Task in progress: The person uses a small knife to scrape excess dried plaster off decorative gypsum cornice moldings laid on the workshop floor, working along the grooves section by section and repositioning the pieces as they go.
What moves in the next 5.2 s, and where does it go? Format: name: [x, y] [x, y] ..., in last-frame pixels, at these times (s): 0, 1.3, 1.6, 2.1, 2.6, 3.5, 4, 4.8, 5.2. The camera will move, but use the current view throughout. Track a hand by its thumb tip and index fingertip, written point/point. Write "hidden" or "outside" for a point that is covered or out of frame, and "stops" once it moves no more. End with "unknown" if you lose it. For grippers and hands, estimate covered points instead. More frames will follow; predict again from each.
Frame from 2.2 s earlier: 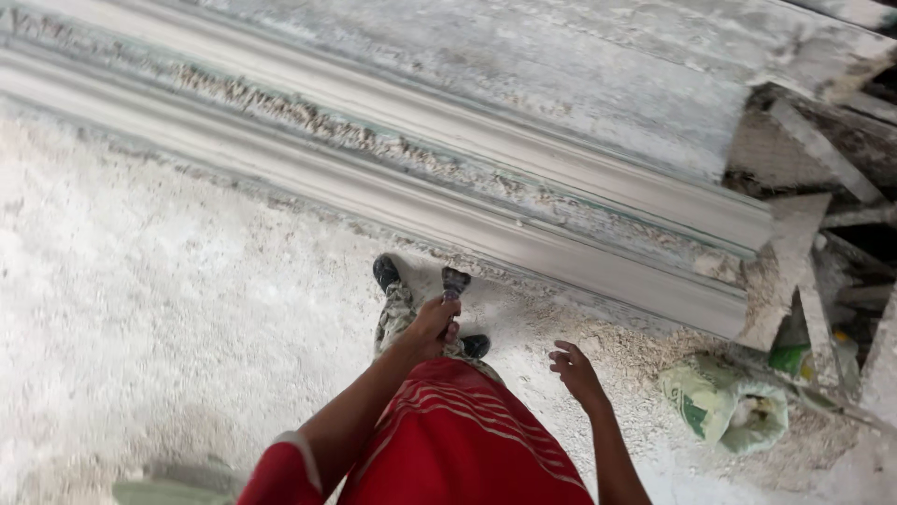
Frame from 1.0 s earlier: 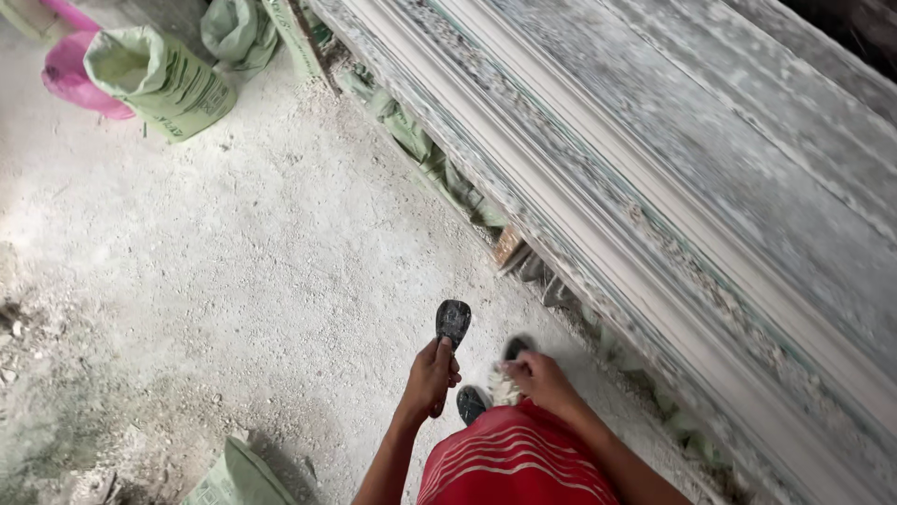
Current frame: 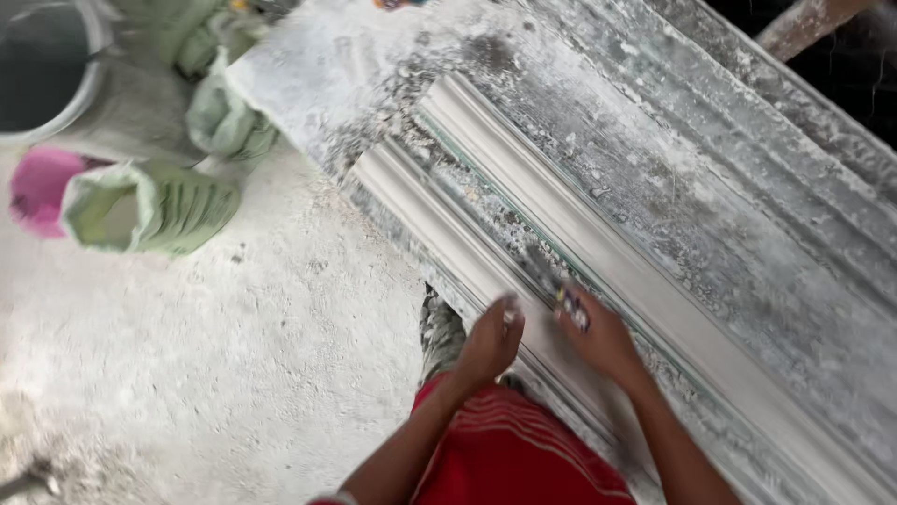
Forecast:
small putty knife with patterned handle: [556, 289] [544, 192] [471, 132] [503, 143] [556, 183] [539, 170] [472, 149] [491, 124] [532, 168]
left hand: [520, 311]/[516, 292] [511, 191]/[514, 182] [454, 162]/[468, 137] [493, 182]/[480, 145] [494, 177]/[482, 143] [492, 176]/[481, 141] [468, 166]/[476, 152] [488, 125]/[495, 126] [522, 164]/[530, 162]
right hand: [560, 318]/[569, 284] [543, 203]/[543, 185] [478, 147]/[478, 140] [505, 157]/[503, 167] [561, 192]/[556, 189] [540, 172]/[550, 173] [478, 127]/[470, 147] [643, 403]/[674, 404] [643, 399]/[676, 396]

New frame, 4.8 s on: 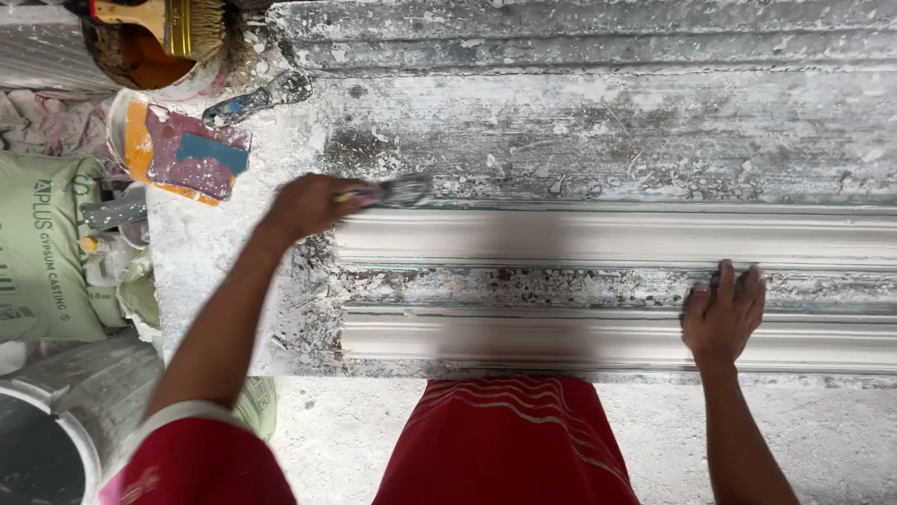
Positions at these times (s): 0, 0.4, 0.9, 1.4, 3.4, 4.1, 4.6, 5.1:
small putty knife with patterned handle: [380, 195] [449, 195] [521, 206] [557, 207] [579, 220] [714, 221] [560, 199] [557, 193]
left hand: [379, 202]/[384, 190] [439, 205]/[441, 189] [491, 222]/[503, 197] [526, 225]/[534, 197] [547, 226]/[541, 234] [680, 224]/[674, 225] [558, 215]/[553, 204] [564, 212]/[553, 190]
right hand: [701, 289]/[725, 265] [700, 289]/[724, 263] [700, 291]/[723, 264] [700, 291]/[725, 266] [702, 289]/[724, 266] [697, 290]/[722, 266] [675, 286]/[705, 263] [830, 287]/[864, 262]

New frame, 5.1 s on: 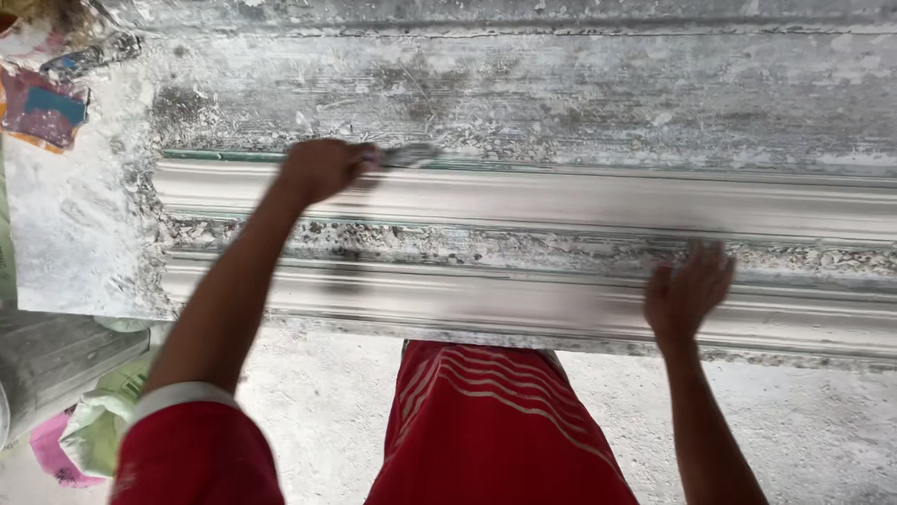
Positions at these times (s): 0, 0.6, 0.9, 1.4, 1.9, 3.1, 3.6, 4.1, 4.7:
small putty knife with patterned handle: [387, 157] [610, 147] [485, 180] [618, 187] [514, 189] [465, 165] [737, 181] [575, 191] [606, 190]
left hand: [389, 174]/[389, 155] [579, 169]/[596, 146] [435, 193]/[459, 172] [567, 200]/[577, 192] [485, 196]/[520, 193] [463, 172]/[460, 165] [698, 195]/[703, 177] [557, 205]/[591, 188] [579, 197]/[618, 190]
right hand: [660, 260]/[695, 237] [679, 263]/[705, 238] [678, 266]/[703, 242] [673, 267]/[701, 241] [669, 272]/[696, 246] [662, 261]/[695, 236] [692, 277]/[718, 251] [805, 273]/[838, 248] [812, 275]/[843, 250]

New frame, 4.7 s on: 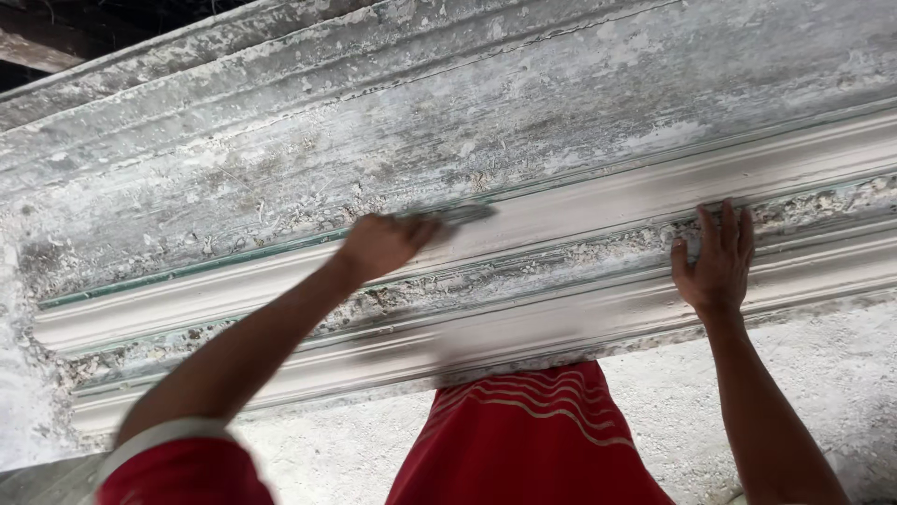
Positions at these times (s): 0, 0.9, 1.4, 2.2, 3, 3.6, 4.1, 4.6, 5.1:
small putty knife with patterned handle: [448, 220] [600, 180] [545, 180] [650, 143] [608, 186] [685, 167] [547, 187] [577, 174] [877, 100]
left hand: [428, 233]/[458, 218] [566, 196]/[575, 184] [523, 197]/[517, 179] [625, 160]/[614, 155] [565, 210]/[598, 181] [647, 189]/[685, 167] [555, 195]/[551, 178] [564, 194]/[566, 168] [846, 113]/[826, 116]
right hand: [680, 240]/[702, 208] [683, 240]/[703, 206] [679, 240]/[701, 205] [648, 245]/[684, 207] [840, 200]/[886, 165] [851, 198]/[896, 163] [853, 198]/outside [861, 192]/outside [861, 189]/outside

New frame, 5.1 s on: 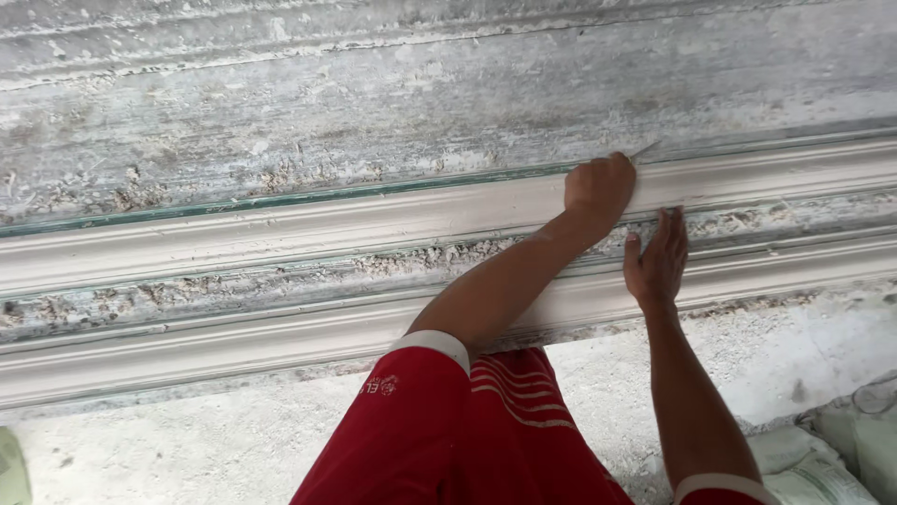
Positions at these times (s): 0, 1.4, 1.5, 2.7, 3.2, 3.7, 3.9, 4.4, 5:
small putty knife with patterned handle: [632, 157] [644, 176] [653, 174] [610, 178] [649, 153] [730, 150] [671, 156] [803, 133] [702, 151]
left hand: [610, 164]/[601, 165] [610, 190]/[618, 170] [616, 191]/[621, 174] [593, 188]/[609, 174] [655, 168]/[650, 154] [699, 160]/[696, 141] [659, 170]/[664, 146] [770, 141]/[782, 124] [698, 165]/[711, 142]
right hand: [632, 232]/[666, 207] [732, 220]/[762, 197] [738, 223]/[767, 198] [721, 225]/[756, 203] [745, 232]/[763, 205] [863, 208]/[889, 185] [866, 205]/[891, 182] [853, 204]/[886, 180] [846, 210]/[881, 189]

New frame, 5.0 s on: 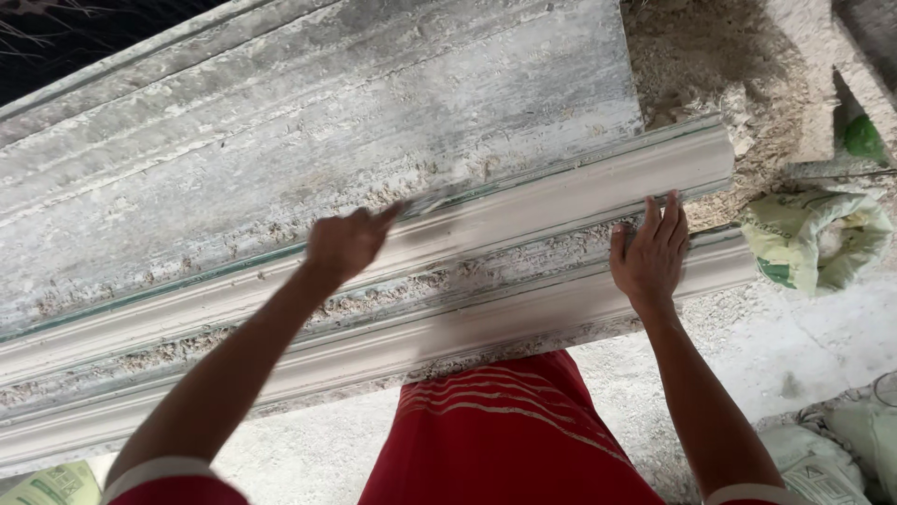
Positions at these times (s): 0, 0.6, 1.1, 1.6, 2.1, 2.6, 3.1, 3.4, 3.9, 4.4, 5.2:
small putty knife with patterned handle: [402, 209] [447, 214] [617, 166] [607, 168] [464, 203] [730, 126] [473, 191] [687, 131] [603, 88] [604, 84] [369, 382]
left hand: [400, 224]/[414, 197] [424, 230]/[442, 210] [580, 192]/[596, 166] [573, 192]/[590, 172] [446, 219]/[470, 198] [689, 149]/[688, 142] [472, 205]/[466, 190] [665, 145]/[661, 116] [571, 106]/[601, 85] [579, 104]/[594, 108] [365, 405]/[356, 384]
right hand: [621, 226]/[654, 197] [621, 231]/[649, 204] [627, 229]/[653, 201] [620, 228]/[643, 203] [621, 226]/[643, 201] [627, 225]/[645, 200] [619, 226]/[643, 200] [623, 223]/[647, 195] [623, 222]/[645, 196] [626, 217]/[652, 189] [444, 275]/[440, 252]

